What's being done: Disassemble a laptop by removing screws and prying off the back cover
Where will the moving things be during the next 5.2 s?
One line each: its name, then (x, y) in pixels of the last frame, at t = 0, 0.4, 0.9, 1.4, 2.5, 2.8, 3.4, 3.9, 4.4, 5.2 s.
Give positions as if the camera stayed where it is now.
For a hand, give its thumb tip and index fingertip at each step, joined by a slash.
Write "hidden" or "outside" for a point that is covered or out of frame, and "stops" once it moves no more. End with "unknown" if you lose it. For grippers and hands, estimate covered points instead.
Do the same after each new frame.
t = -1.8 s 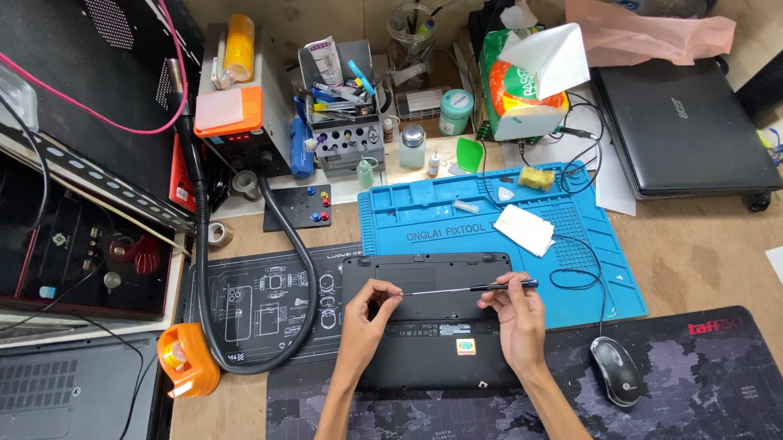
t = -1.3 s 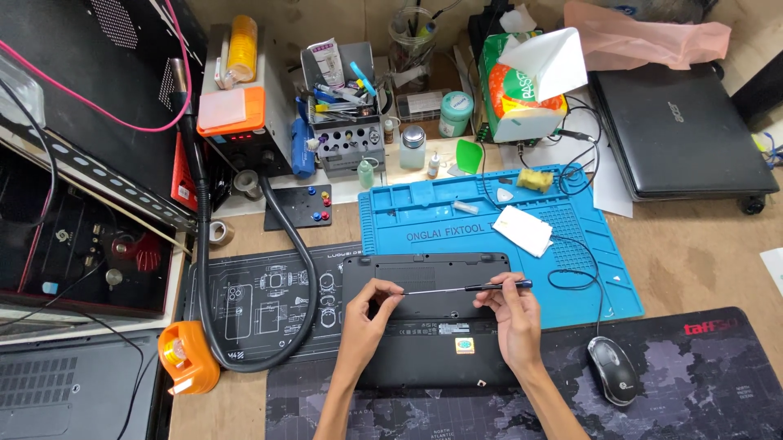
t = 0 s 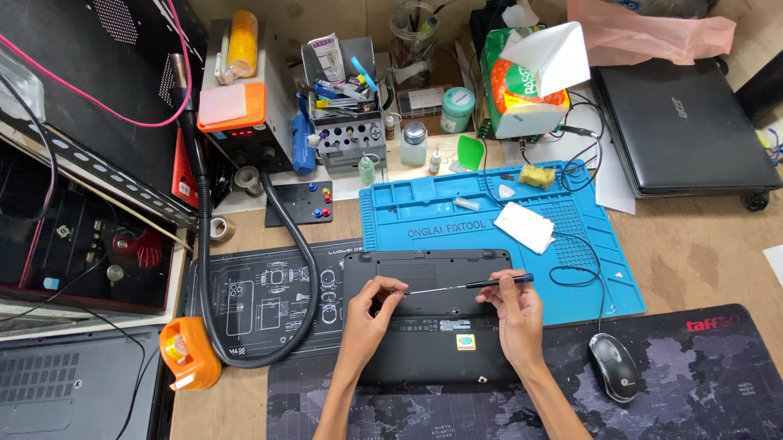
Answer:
black precision screwdriver: (471, 285) (472, 284) (480, 279) (418, 295) (378, 305) (367, 302) stops
left hand: (397, 293)/(407, 293) (398, 294)/(407, 292) (399, 302)/(384, 270) (378, 340)/(369, 312) stops
right hand: (506, 281)/(497, 278) (499, 281)/(494, 275) (505, 275)/(513, 260) (426, 290)/(429, 277) (374, 318)/(386, 300) (378, 312)/(377, 299) (374, 313)/(368, 300) stops

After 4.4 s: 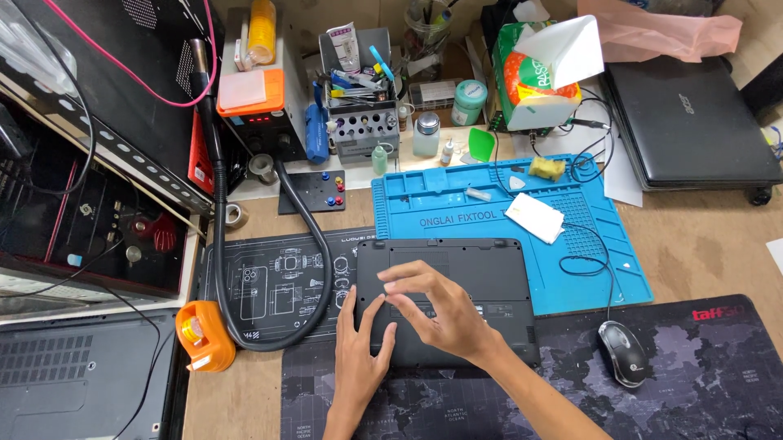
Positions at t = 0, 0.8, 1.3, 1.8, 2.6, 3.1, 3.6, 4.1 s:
black precision screwdriver: (388, 288) (388, 288) (384, 288) (381, 289) (433, 282) (534, 324) (522, 328) (513, 307)
left hand: (391, 326)/(382, 297) (391, 327)/(384, 295) (391, 326)/(384, 295) (391, 327)/(382, 296) (391, 326)/(384, 298) (374, 299)/(375, 283) (376, 298)/(384, 285) (386, 322)/(393, 309)
right hand: (392, 303)/(392, 289) (390, 300)/(393, 288) (388, 298)/(389, 287) (383, 300)/(380, 282) (425, 290)/(419, 281) (523, 275)/(517, 299) (510, 269)/(507, 297) (497, 253)/(496, 281)

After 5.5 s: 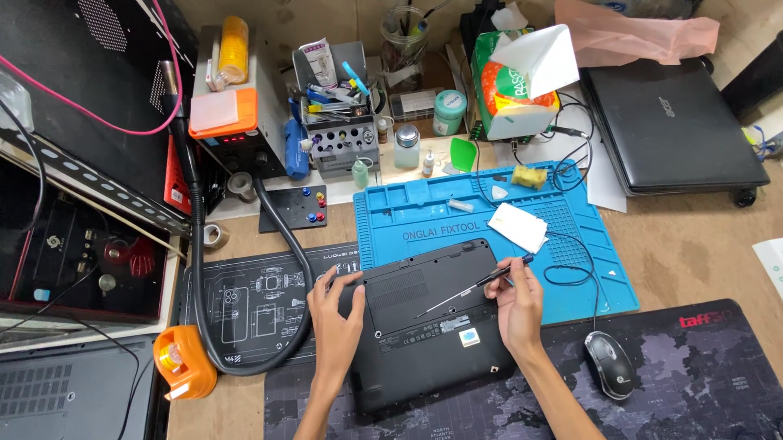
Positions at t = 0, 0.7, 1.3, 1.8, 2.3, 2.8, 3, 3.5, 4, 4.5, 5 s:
left hand: (359, 290)/(365, 277) (373, 239)/(376, 231) (378, 221)/(379, 215) (379, 219)/(377, 216) (379, 215)/(376, 215) (383, 216)/(378, 214) (378, 216)/(375, 216) (376, 217)/(373, 216) (375, 217)/(373, 216) (383, 223)/(383, 225) (384, 302)/(388, 304)
right hand: (519, 261)/(499, 269) (524, 259)/(505, 268) (526, 259)/(505, 267) (525, 260)/(506, 268) (525, 260)/(505, 267) (526, 260)/(506, 267) (526, 260)/(507, 267) (527, 261)/(506, 267) (527, 260)/(507, 268) (527, 261)/(507, 267) (500, 283)/(484, 281)

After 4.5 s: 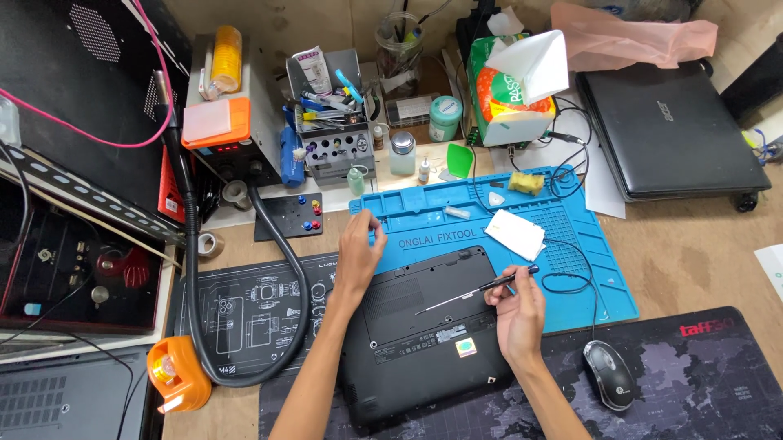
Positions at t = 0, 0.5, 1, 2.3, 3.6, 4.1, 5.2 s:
black precision screwdriver: (480, 290) (460, 293) (455, 299) (457, 298) (544, 295) stops
left hand: (379, 231)/(379, 234) (380, 312)/(383, 314) (386, 318)/(387, 319) (398, 326)/(403, 320) (492, 331)/(497, 299) stops
right hand: (524, 270)/(504, 276) (497, 292)/(481, 290) (494, 290)/(477, 290) (489, 292)/(488, 278) (558, 291)/(575, 277) (544, 293)/(572, 281) (546, 291)/(575, 285)

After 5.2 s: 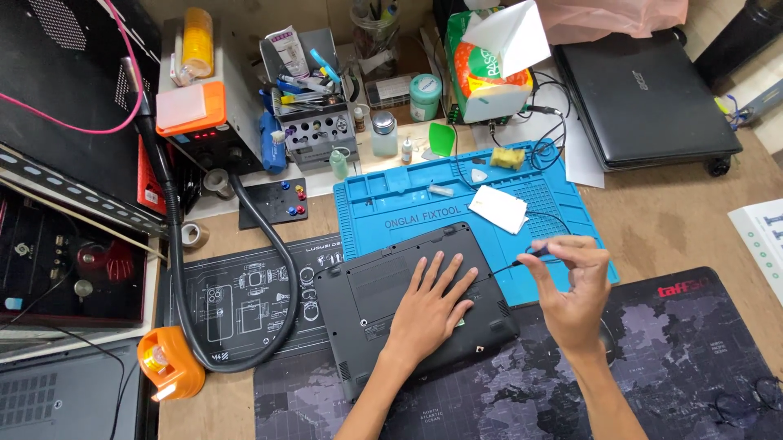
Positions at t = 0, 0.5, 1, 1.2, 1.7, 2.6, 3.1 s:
black precision screwdriver: (520, 260) (520, 262) (521, 256) (517, 258) (509, 252) (461, 273) (458, 271)
left hand: (474, 302)/(478, 269) (473, 302)/(477, 269) (473, 303)/(477, 270) (472, 303)/(477, 270) (469, 307)/(472, 274) (385, 279)/(385, 256) (357, 218)/(358, 215)
right hand: (524, 254)/(551, 246) (525, 253)/(556, 249) (538, 251)/(555, 241) (527, 253)/(549, 241) (505, 251)/(534, 224) (454, 250)/(457, 227) (453, 249)/(454, 226)

